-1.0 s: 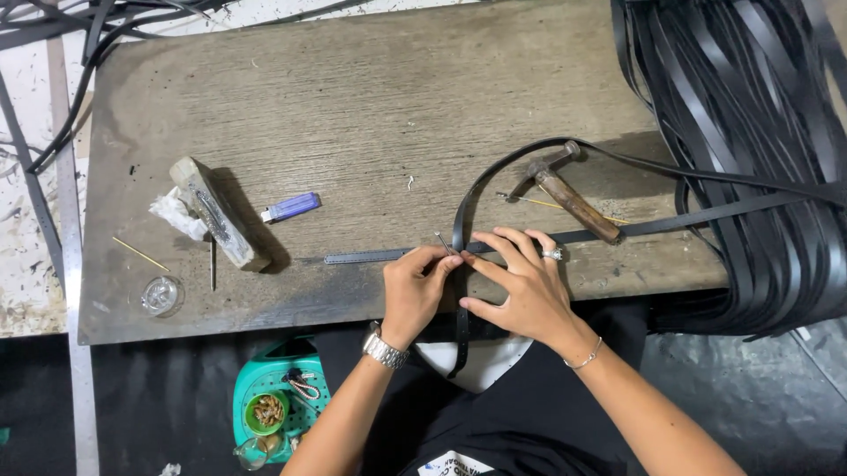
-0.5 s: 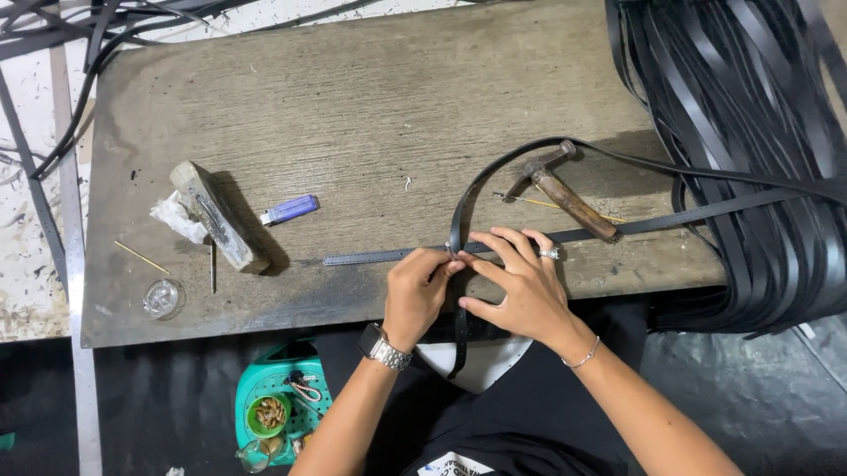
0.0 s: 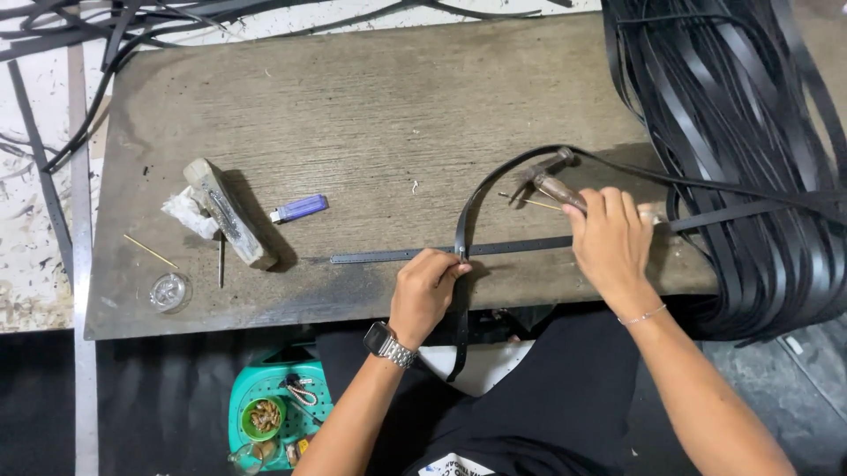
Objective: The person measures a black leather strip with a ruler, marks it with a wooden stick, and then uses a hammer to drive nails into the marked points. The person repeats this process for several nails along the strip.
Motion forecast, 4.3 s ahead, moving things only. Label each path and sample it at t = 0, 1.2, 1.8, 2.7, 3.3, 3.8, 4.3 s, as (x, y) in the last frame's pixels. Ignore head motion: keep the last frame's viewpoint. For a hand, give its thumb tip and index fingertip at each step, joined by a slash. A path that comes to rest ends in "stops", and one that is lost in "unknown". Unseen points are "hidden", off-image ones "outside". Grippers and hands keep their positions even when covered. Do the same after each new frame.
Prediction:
wooden-handled hammer: (566, 196) (563, 206) (565, 206) (565, 206) (562, 203) (521, 248) (509, 256)
small metal nail: hidden hidden (427, 240) (444, 241) (456, 247) hidden hidden
left hand: (469, 266)/(461, 268) (470, 264)/(462, 268) (450, 252)/(446, 260) (462, 254)/(455, 258) (463, 257)/(458, 262) stops
right hand: (566, 208)/(584, 201) (566, 226)/(576, 205) (462, 294)/(467, 249) (458, 302)/(461, 252) (560, 221)/(577, 207) (523, 278)/(525, 249) (519, 277)/(525, 272)

